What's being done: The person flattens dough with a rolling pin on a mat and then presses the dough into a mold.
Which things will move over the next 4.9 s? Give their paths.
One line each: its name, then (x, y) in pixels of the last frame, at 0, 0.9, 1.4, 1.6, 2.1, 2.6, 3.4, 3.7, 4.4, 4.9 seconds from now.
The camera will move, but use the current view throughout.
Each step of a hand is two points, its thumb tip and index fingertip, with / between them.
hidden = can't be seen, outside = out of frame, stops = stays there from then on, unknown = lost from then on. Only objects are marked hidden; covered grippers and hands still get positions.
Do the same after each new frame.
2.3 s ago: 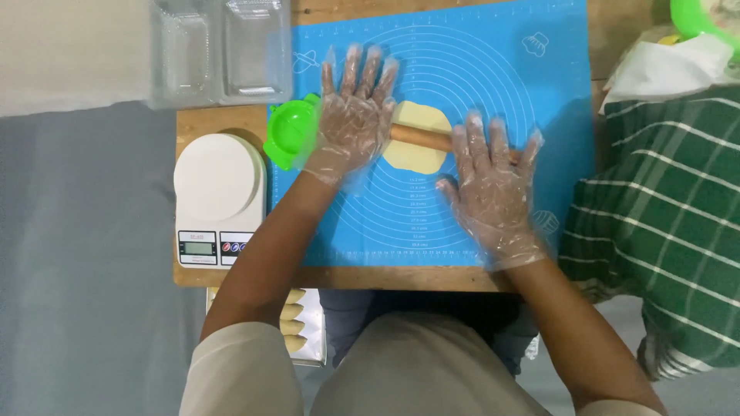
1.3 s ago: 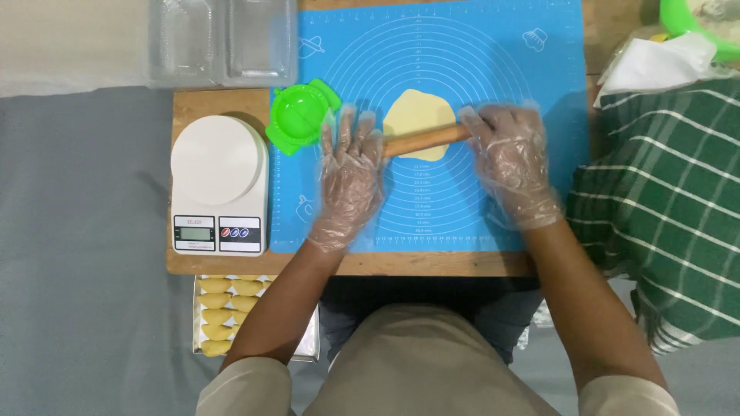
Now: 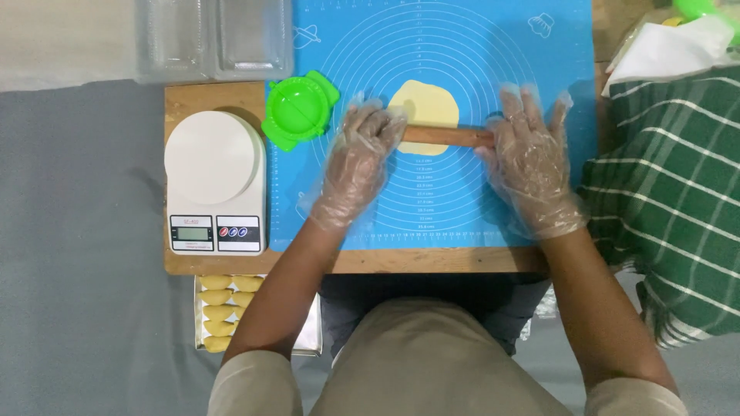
wooden rolling pin: (445, 136) (427, 167) (442, 160) (434, 162) (448, 151) (452, 118) (439, 166) (447, 141) (426, 110) (437, 117)
left hand: (385, 135)/(410, 118) (371, 158)/(395, 127) (391, 129)/(393, 127) (384, 143)/(393, 128) (395, 143)/(401, 119) (416, 114)/(419, 80) (386, 154)/(396, 138) (399, 153)/(402, 132) (400, 116)/(386, 77) (415, 134)/(421, 98)
right hand: (480, 148)/(493, 125) (431, 228)/(453, 176) (467, 189)/(486, 146) (459, 199)/(472, 157) (490, 161)/(491, 126) (493, 91)/(507, 47) (462, 212)/(486, 161) (477, 148)/(497, 100) (424, 58)/(428, 9) (459, 86)/(477, 38)

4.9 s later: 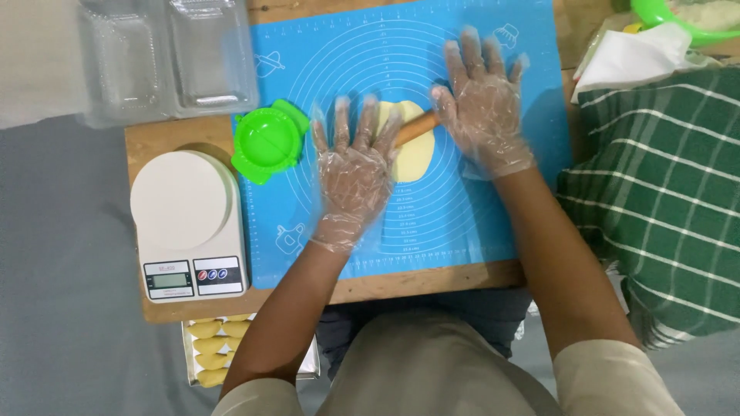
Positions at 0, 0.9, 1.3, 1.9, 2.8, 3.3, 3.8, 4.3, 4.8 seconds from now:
wooden rolling pin: (419, 125) (426, 164) (432, 132) (419, 151) (429, 142) (424, 157) (411, 116) (415, 134) (419, 158)
left hand: (398, 144)/(401, 108) (358, 166)/(382, 132) (348, 65)/(375, 53) (368, 136)/(373, 107) (388, 142)/(380, 108) (375, 158)/(371, 132) (372, 111)/(360, 74) (384, 132)/(385, 89) (376, 152)/(381, 112)
right hand: (438, 90)/(452, 41) (449, 207)/(472, 161) (468, 144)/(483, 109) (438, 190)/(458, 132) (460, 161)/(471, 127) (457, 172)/(465, 127) (418, 65)/(431, 11) (439, 109)/(455, 62) (426, 182)/(461, 131)

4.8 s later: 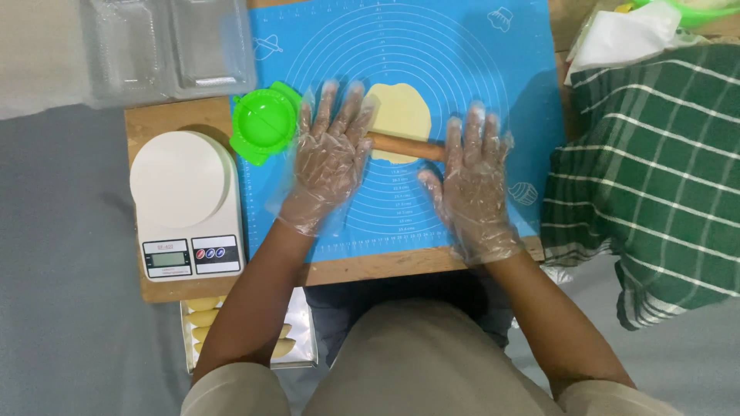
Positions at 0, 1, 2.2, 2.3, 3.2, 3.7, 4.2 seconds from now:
wooden rolling pin: (412, 148) (399, 177) (514, 117) stops
flat round piece of yellow dough: (395, 122) (395, 122) (404, 147) (405, 147) (420, 139) (412, 72) (400, 123)
left hand: (369, 142)/(374, 103) (336, 155)/(337, 123) (417, 118)/(418, 103) (419, 118)/(417, 109) (404, 135)/(404, 97) (389, 75)/(392, 68) (379, 162)/(384, 149)
right hand: (419, 172)/(453, 121) (441, 198)/(434, 170) (506, 165)/(503, 147) (496, 168)/(496, 148) (446, 123)/(445, 114) (434, 70)/(436, 73) (419, 153)/(420, 146)

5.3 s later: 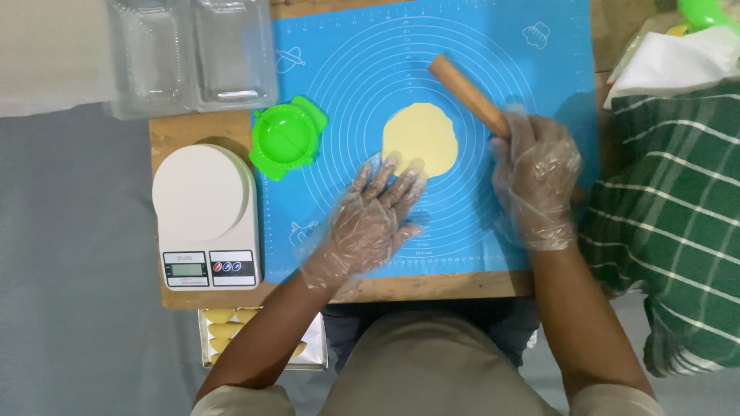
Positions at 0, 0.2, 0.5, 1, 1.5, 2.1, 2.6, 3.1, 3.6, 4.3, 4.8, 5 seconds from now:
wooden rolling pin: (504, 127) (473, 146) (455, 157) (446, 135) (445, 130) (449, 160) (444, 170) (432, 125) (426, 117) (430, 143) (433, 133) (436, 111)
left hand: (424, 233)/(424, 181) (402, 213)/(404, 176) (386, 175)/(382, 133) (386, 96)/(375, 51) (389, 88)/(387, 45) (387, 155)/(385, 108) (375, 169)/(380, 142) (387, 136)/(374, 91) (389, 121)/(380, 81) (386, 161)/(398, 130) (402, 105)/(391, 60) (401, 72)/(394, 23)
right hand: (497, 143)/(507, 119) (463, 153)/(467, 128) (450, 163)/(449, 144) (475, 123)/(492, 75) (470, 115)/(498, 66) (450, 184)/(481, 127) (464, 205)/(476, 156) (456, 96)/(466, 45) (440, 79)/(452, 30) (453, 145)/(471, 94) (450, 126)/(476, 75) (452, 85)/(483, 38)

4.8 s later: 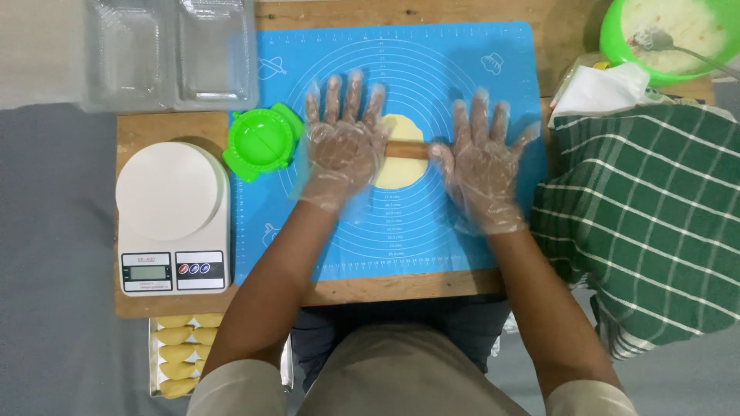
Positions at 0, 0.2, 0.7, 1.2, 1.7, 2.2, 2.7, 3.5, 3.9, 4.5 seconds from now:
wooden rolling pin: (423, 150) (423, 133) (420, 128) (425, 141) (422, 140) (410, 147) (401, 134) (417, 141) (421, 141) (419, 147)
left hand: (391, 125)/(381, 84) (390, 95)/(384, 52) (387, 84)/(389, 44) (379, 111)/(385, 74) (375, 160)/(358, 117) (377, 164)/(353, 121) (369, 143)/(360, 108) (401, 176)/(394, 133) (403, 181)/(399, 138) (391, 166)/(382, 126)
right hand: (435, 146)/(459, 102) (435, 110)/(463, 71) (435, 98)/(462, 58) (438, 127)/(457, 81) (426, 134)/(444, 92) (419, 130)/(441, 87) (400, 97)/(389, 59) (429, 131)/(434, 87) (433, 137)/(443, 94) (434, 118)/(441, 81)

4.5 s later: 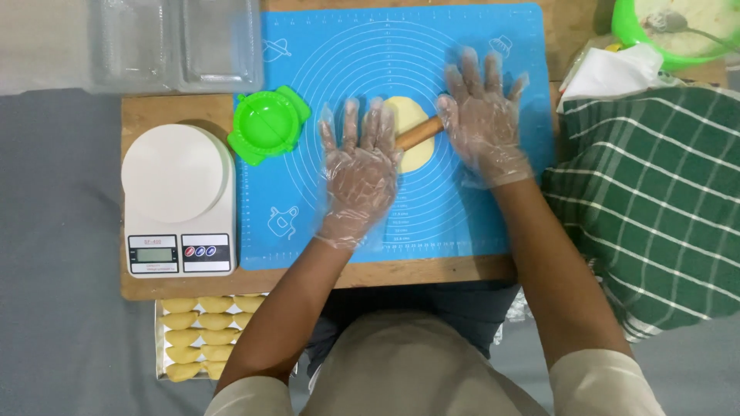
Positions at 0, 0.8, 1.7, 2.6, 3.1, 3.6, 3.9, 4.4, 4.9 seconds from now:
wooden rolling pin: (428, 128) (436, 167) (433, 169) (427, 162) (427, 147) (432, 165) (431, 166) (431, 173) (430, 173)
left hand: (399, 148)/(391, 105) (366, 161)/(417, 144) (385, 136)/(396, 105) (375, 157)/(360, 114) (383, 115)/(375, 76) (384, 166)/(368, 121) (380, 177)/(378, 135) (376, 183)/(389, 154) (374, 174)/(381, 152)
right hand: (444, 100)/(451, 60) (455, 182)/(480, 139) (470, 167)/(474, 141) (458, 162)/(464, 124) (459, 128)/(473, 92) (452, 164)/(464, 121) (456, 170)/(463, 129) (463, 186)/(459, 149) (458, 187)/(462, 160)

